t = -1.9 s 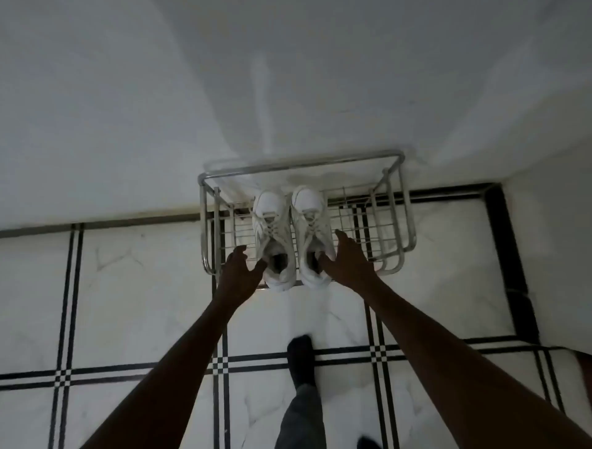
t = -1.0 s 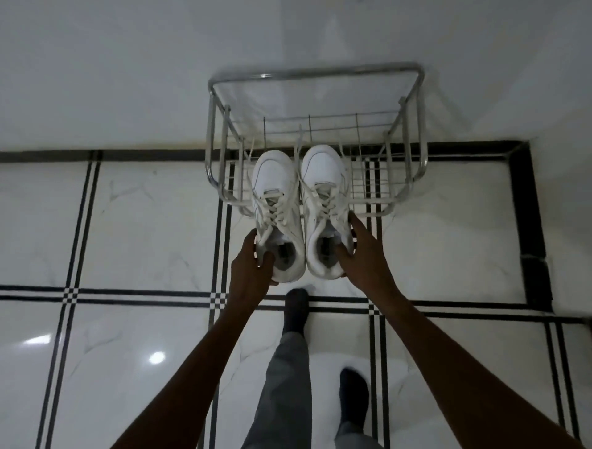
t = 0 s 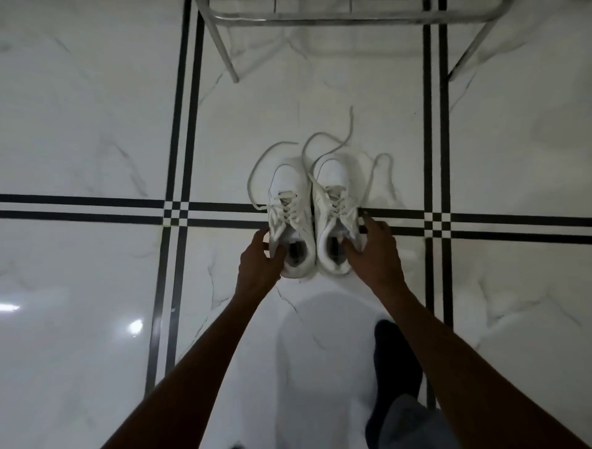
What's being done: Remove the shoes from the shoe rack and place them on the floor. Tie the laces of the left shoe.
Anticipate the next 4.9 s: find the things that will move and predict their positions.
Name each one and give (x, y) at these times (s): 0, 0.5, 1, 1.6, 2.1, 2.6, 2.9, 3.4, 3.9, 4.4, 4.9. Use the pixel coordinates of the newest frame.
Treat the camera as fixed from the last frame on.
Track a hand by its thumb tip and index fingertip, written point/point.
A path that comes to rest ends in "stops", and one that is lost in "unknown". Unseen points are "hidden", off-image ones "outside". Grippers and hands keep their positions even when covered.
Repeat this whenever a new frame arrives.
white lace-up sneaker: (290, 218) (290, 226) (283, 239) (280, 239) (278, 242) (274, 248) (276, 244) (276, 245) (276, 245) (280, 237) (277, 248)
left hand: (284, 242)/(269, 227) (281, 218)/(276, 215) (260, 229)/(263, 229) (255, 226)/(257, 227) (236, 208)/(250, 214) (245, 202)/(269, 213) (251, 198)/(269, 206) (253, 200)/(252, 201) (260, 199)/(252, 185) (214, 220)/(207, 210) (233, 187)/(244, 181)
right hand: (341, 239)/(358, 216) (287, 220)/(303, 229) (300, 226)/(296, 226) (305, 223)/(299, 215) (298, 198)/(295, 193) (260, 219)/(267, 225) (286, 209)/(286, 205) (278, 208)/(283, 201) (274, 200)/(277, 197) (334, 210)/(332, 208) (315, 189)/(311, 197)

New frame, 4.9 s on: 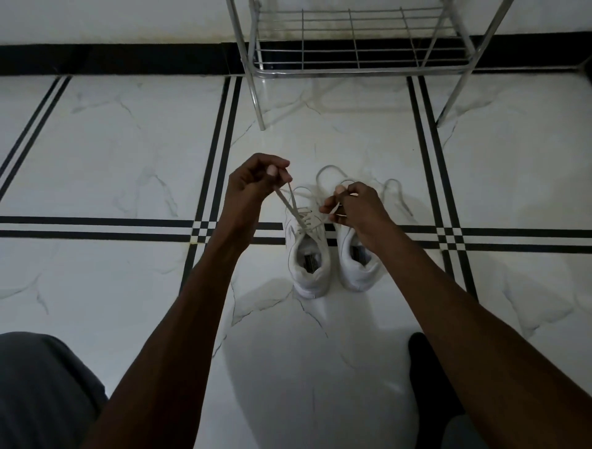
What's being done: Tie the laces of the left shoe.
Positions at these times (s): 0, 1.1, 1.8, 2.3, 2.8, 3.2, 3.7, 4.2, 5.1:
left hand: (276, 173)/(285, 169) (294, 237)/(297, 232) (271, 238)/(277, 237) (268, 229)/(276, 229) (260, 239)/(261, 236) (258, 227)/(266, 232) (262, 199)/(273, 213) (281, 198)/(289, 199) (292, 213)/(282, 189)
right hand: (340, 188)/(337, 194) (328, 229)/(319, 231) (331, 224)/(332, 227) (316, 235)/(326, 233) (315, 237)/(323, 237) (320, 228)/(323, 236) (325, 188)/(320, 199) (309, 209)/(300, 190) (294, 202)/(296, 202)

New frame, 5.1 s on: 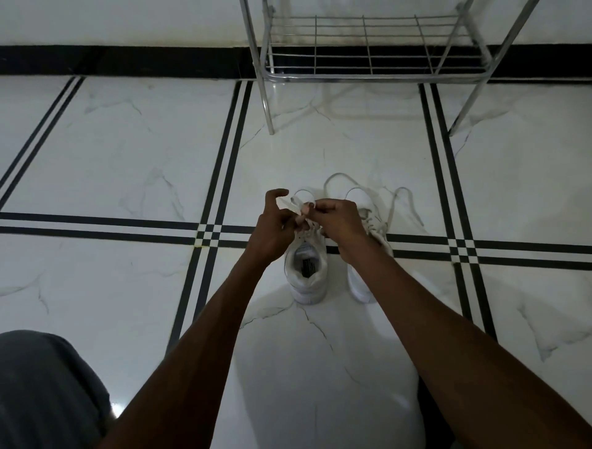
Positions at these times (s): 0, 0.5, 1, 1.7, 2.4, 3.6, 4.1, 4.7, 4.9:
left hand: (300, 219)/(290, 195) (288, 216)/(283, 201) (289, 215)/(296, 213) (278, 221)/(280, 223) (278, 226)/(281, 224) (275, 230)/(277, 229) (277, 241)/(284, 236) (259, 241)/(269, 242) (257, 241)/(264, 244)
right hand: (302, 207)/(303, 208) (306, 221)/(302, 220) (307, 218)/(311, 214) (316, 220)/(323, 212) (334, 208)/(349, 198) (348, 235)/(341, 231) (325, 233)/(327, 246) (345, 236)/(336, 240) (353, 243)/(341, 244)

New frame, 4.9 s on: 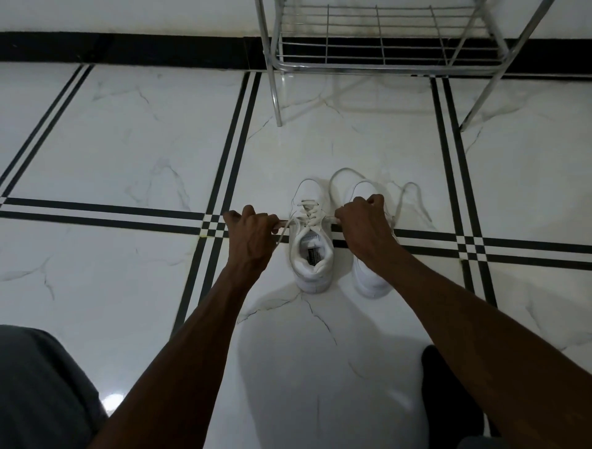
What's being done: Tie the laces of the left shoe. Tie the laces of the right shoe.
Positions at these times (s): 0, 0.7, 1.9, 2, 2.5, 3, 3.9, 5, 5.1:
white lace-up sneaker: (311, 236) (310, 235) (308, 234) (308, 233) (310, 233) (287, 230) (298, 228) stops
left hand: (264, 232)/(271, 235) (276, 217)/(278, 200) (273, 221)/(274, 223) (272, 221)/(273, 223) (268, 215)/(285, 223) (244, 205)/(266, 212) (372, 224)/(363, 230) (354, 216)/(351, 218) (358, 217)/(350, 221)
right hand: (361, 236)/(349, 236) (350, 230)/(332, 201) (337, 211)/(336, 214) (338, 213)/(337, 215) (336, 206)/(332, 217) (316, 211)/(306, 222) (399, 217)/(401, 242) (387, 216)/(394, 218) (384, 216)/(388, 220)

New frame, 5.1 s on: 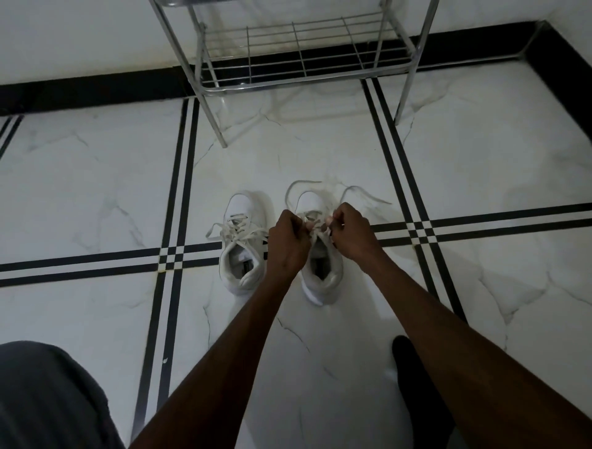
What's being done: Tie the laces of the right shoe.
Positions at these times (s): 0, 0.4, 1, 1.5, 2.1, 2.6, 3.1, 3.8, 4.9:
left hand: (305, 225)/(299, 230) (295, 182)/(302, 192) (310, 202)/(317, 212) (295, 195)/(293, 215) (249, 186)/(258, 204) (254, 197)/(260, 217) (288, 243)/(302, 210) (282, 253)/(284, 249) (294, 252)/(302, 250)
right hand: (329, 219)/(333, 222) (303, 215)/(298, 216) (329, 206)/(324, 203) (322, 201)/(326, 197) (331, 189)/(329, 194) (367, 224)/(370, 224) (334, 228)/(326, 223) (350, 232)/(343, 234) (339, 242)/(338, 244)

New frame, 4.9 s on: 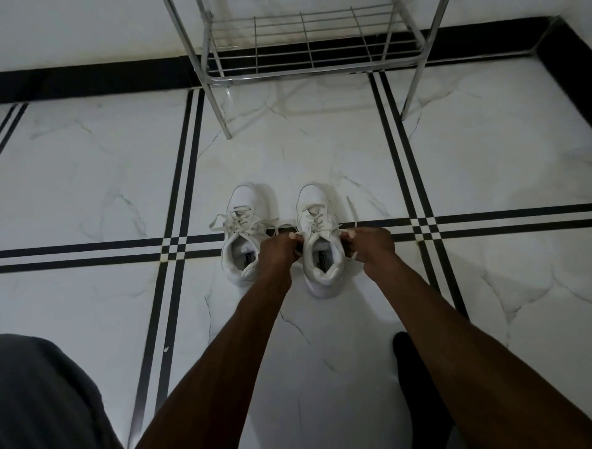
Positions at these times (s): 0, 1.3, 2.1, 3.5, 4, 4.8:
left hand: (297, 245)/(305, 243) (299, 207)/(306, 201) (304, 210)/(293, 195) (289, 210)/(290, 216) (276, 223)/(276, 225) (285, 206)/(300, 217)
right hand: (343, 236)/(341, 238) (324, 205)/(333, 197) (314, 204)/(310, 204) (357, 223)/(360, 220) (363, 223)/(368, 216) (356, 207)/(352, 206)

